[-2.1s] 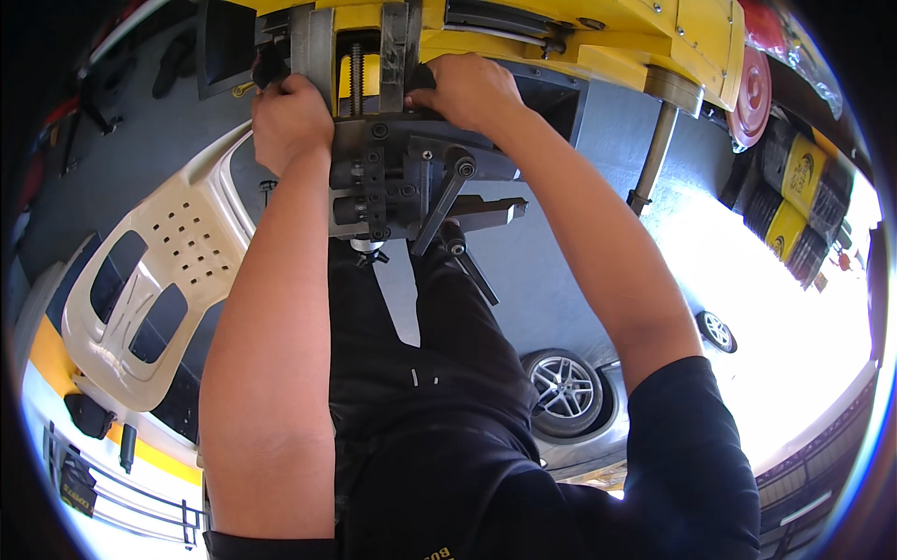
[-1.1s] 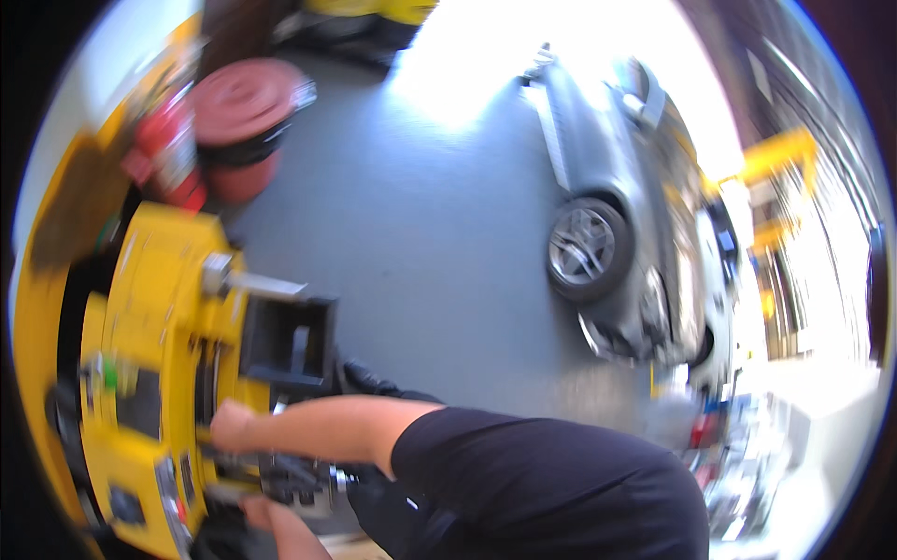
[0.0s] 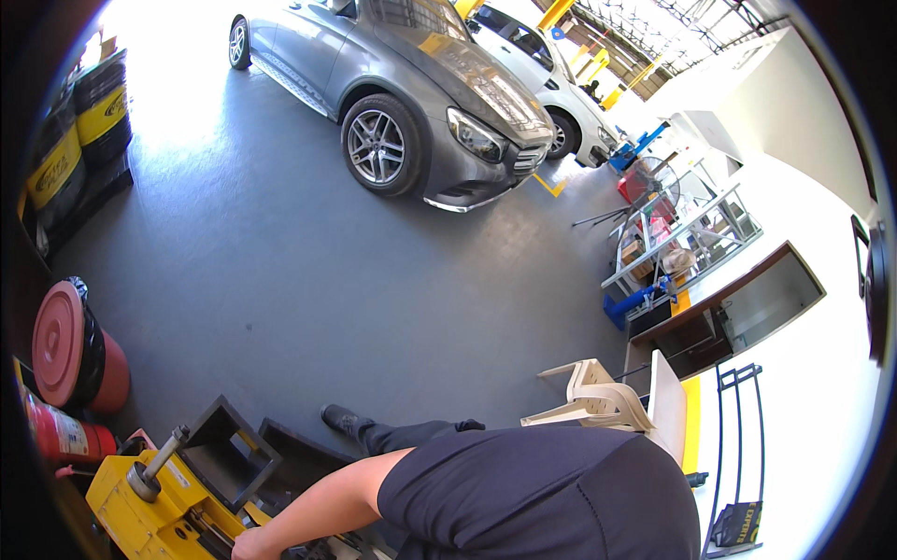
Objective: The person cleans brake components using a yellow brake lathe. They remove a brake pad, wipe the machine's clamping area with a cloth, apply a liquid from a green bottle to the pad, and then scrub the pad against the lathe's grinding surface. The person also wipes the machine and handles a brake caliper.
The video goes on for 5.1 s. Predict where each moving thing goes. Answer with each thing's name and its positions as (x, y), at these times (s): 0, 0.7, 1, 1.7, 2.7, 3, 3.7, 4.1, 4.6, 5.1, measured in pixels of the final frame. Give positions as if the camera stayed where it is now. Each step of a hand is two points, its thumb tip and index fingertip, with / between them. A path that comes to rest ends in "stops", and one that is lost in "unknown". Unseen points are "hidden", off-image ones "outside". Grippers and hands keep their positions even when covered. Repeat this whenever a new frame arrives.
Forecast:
dark square sandpaper sheet: hidden (225, 541) (247, 554) (253, 557) outside outside outside outside outside (262, 556)
left hand: (284, 527)/(281, 529) outside outside stops
right hand: outside (238, 555)/(230, 542) outside/(242, 548) outside/(249, 551) outside/(250, 554) outside/(246, 555) outside/(246, 553) outside/(245, 556) outside/(249, 556) outside/(252, 555)

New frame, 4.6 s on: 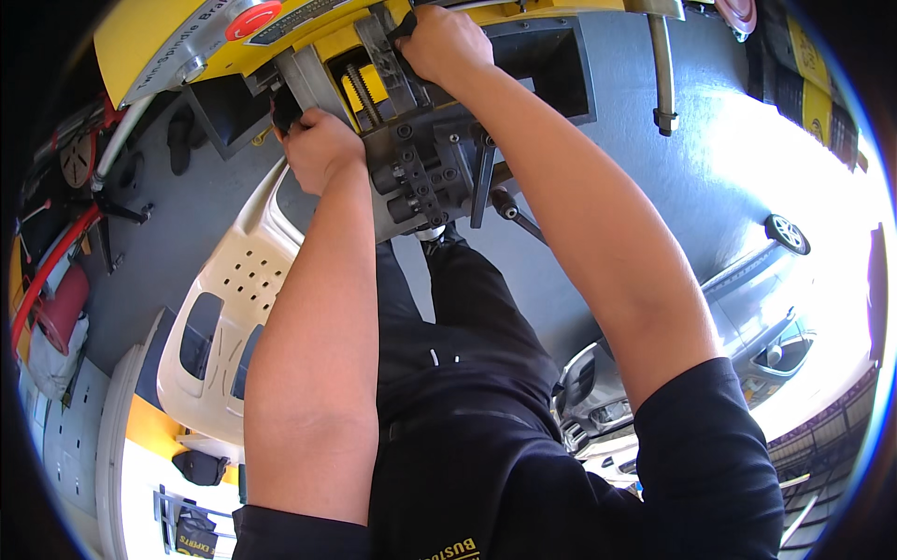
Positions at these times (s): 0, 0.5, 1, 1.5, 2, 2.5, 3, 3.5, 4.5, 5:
dirty grey and black cloth rag: (286, 108) (283, 109) (280, 108) (278, 112) (287, 121) (262, 119) (379, 38) (386, 79) (341, 35) (384, 55)
dark square sandpaper sheet: (402, 28) (412, 47) (413, 62) (407, 69) (396, 72) (488, 29) (477, 43) (469, 43) stops
left hand: (304, 115)/(310, 122) (303, 117)/(308, 121) (303, 114)/(308, 113) (306, 113)/(306, 114) (299, 114)/(283, 116) (302, 127)/(243, 89) (383, 48)/(377, 22) (372, 91)/(391, 72) (344, 28)/(331, 19) (374, 69)/(373, 30)
right hand: (414, 22)/(419, 24) (402, 53)/(417, 29) (415, 75)/(412, 42) (397, 88)/(404, 54) (396, 90)/(392, 58) (463, 22)/(491, 12) (459, 45)/(487, 38) (456, 48)/(481, 39) (451, 50)/(479, 47) (456, 54)/(482, 50)

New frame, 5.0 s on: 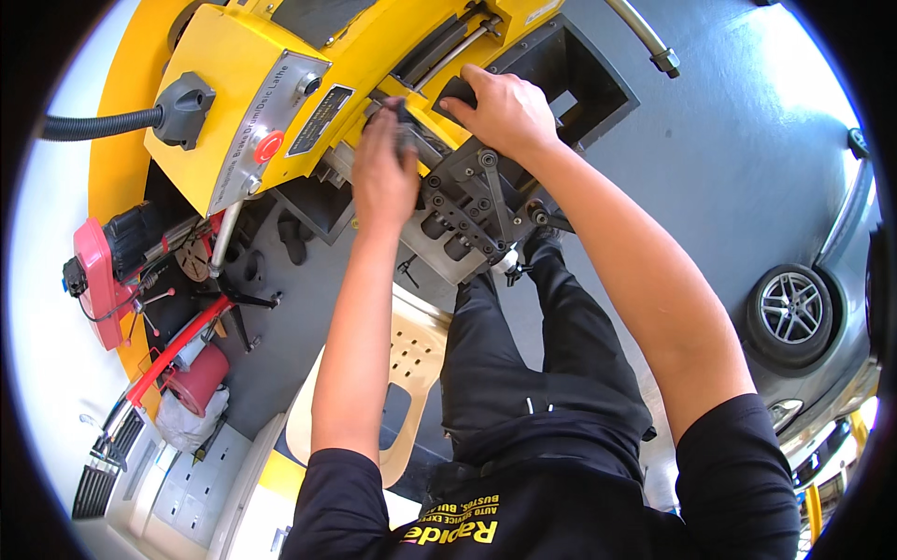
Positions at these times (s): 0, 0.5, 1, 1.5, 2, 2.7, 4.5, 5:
dirty grey and black cloth rag: (399, 129) (395, 112) (373, 157) (393, 187) (361, 239) (368, 239) (433, 118) (472, 132)
dark square sandpaper sheet: (455, 97) (457, 96) (459, 90) (421, 179) (430, 206) (434, 270) (391, 306) (401, 300)
left hand: (397, 143)/(380, 113) (407, 139)/(381, 103) (368, 166)/(356, 132) (378, 190)/(376, 155) (315, 238)/(333, 216) (327, 243)/(337, 224) (370, 287)/(379, 273) (381, 280)/(391, 266)
right hand: (447, 104)/(470, 90) (445, 105)/(471, 89) (447, 96)/(468, 81) (410, 179)/(436, 139) (427, 212)/(440, 174) (430, 285)/(428, 249) (415, 103)/(395, 92) (475, 123)/(458, 136)

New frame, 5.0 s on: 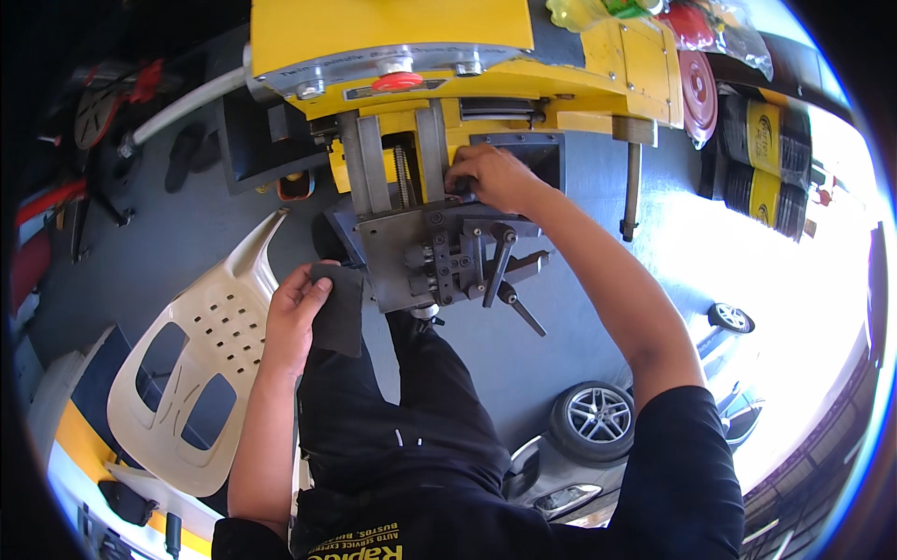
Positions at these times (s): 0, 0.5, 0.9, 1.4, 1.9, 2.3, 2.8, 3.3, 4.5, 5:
dirty grey and black cloth rag: (465, 188) (491, 167) (466, 187) (485, 180) (471, 177) (459, 174) (449, 156) (491, 158) (444, 403) (426, 402)
dark square sandpaper sheet: (336, 308) (341, 313) (342, 311) (335, 312) (334, 313) (330, 312) (344, 314) (353, 320) (347, 318) (396, 414)
left hand: (327, 279)/(337, 268) (333, 285)/(340, 272) (334, 283)/(341, 270) (324, 285)/(332, 272) (324, 286)/(331, 272) (319, 286)/(327, 273) (335, 287)/(340, 274) (348, 294)/(354, 281) (357, 293)/(365, 285) (399, 396)/(401, 384)
right hand: (474, 183)/(451, 182) (505, 157)/(479, 161) (476, 184)/(450, 188) (466, 172)/(456, 164) (479, 144)/(484, 134) (446, 170)/(453, 153) (432, 106)/(458, 109) (501, 120)/(518, 129) (468, 380)/(446, 378) (436, 402)/(447, 385)

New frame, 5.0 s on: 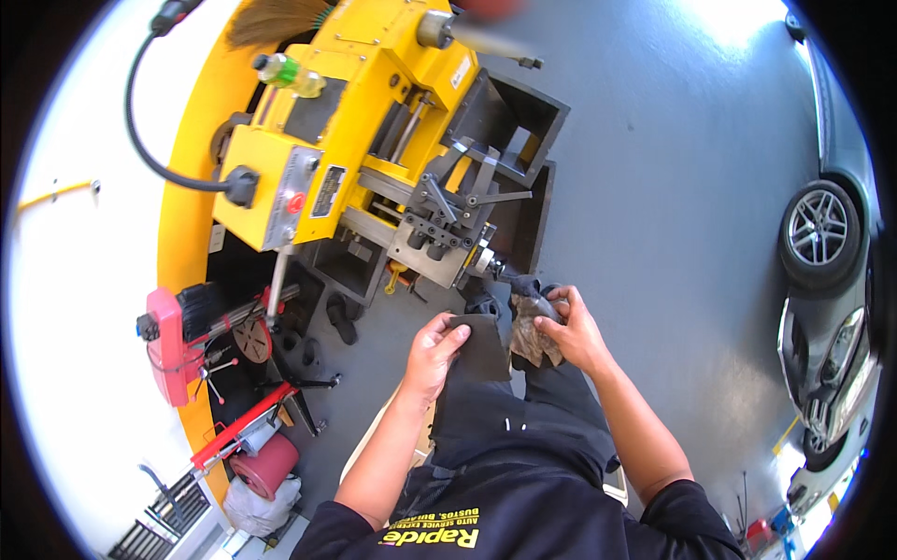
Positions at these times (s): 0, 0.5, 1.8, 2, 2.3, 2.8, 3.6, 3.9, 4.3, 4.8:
dirty grey and black cloth rag: (534, 328) (477, 406) hidden hidden hidden (411, 198) (415, 198) (385, 230) (366, 279) (364, 305)
dark square sandpaper sheet: (479, 346) (483, 378) (520, 387) (515, 393) (510, 392) (516, 397) (497, 380) (508, 376) (456, 321) (460, 329)
left hand: (464, 328)/(469, 320) (466, 356)/(469, 348) (408, 212)/(422, 200) (410, 216)/(428, 209) (408, 212)/(429, 209) (403, 204)/(414, 187) (403, 214)/(426, 207) (381, 218)/(392, 192) (365, 258)/(369, 239) (358, 274)/(366, 274)
right hand: (537, 321)/(547, 303) (504, 355)/(494, 338) (521, 389)/(535, 379) (517, 393)/(531, 385) (514, 392)/(528, 385) (521, 399)/(532, 392) (502, 378)/(516, 378) (513, 373)/(522, 368) (465, 312)/(470, 317) (464, 323)/(469, 328)

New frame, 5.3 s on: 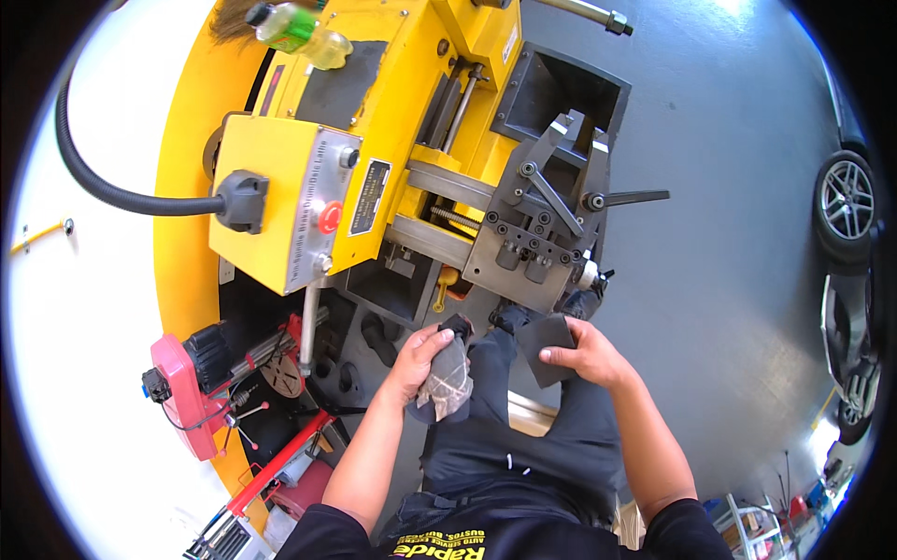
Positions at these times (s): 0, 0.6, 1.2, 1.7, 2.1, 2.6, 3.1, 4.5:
dirty grey and black cloth rag: (447, 372) (470, 352) (476, 344) (450, 313) (454, 305) (463, 292) (457, 296) (442, 302)
dark square sandpaper sheet: (548, 349) (588, 323) (583, 340) (541, 296) (555, 297) (527, 276) (560, 333) (444, 262)
plastic bottle with green label: (299, 32) hidden hidden hidden hidden hidden hidden (294, 142)
left hand: (449, 332)/(461, 334) (473, 336)/(476, 315) (474, 326)/(490, 321) (441, 286)/(458, 280) (440, 276)/(455, 273) (444, 264)/(460, 261) (446, 266)/(467, 258) (428, 265)/(439, 233)
right hand: (541, 355)/(538, 339) (573, 336)/(578, 325) (568, 342)/(592, 337) (530, 292)/(545, 292) (542, 294)/(559, 296) (516, 282)/(539, 268) (546, 324)/(563, 302) (280, 58)/outside

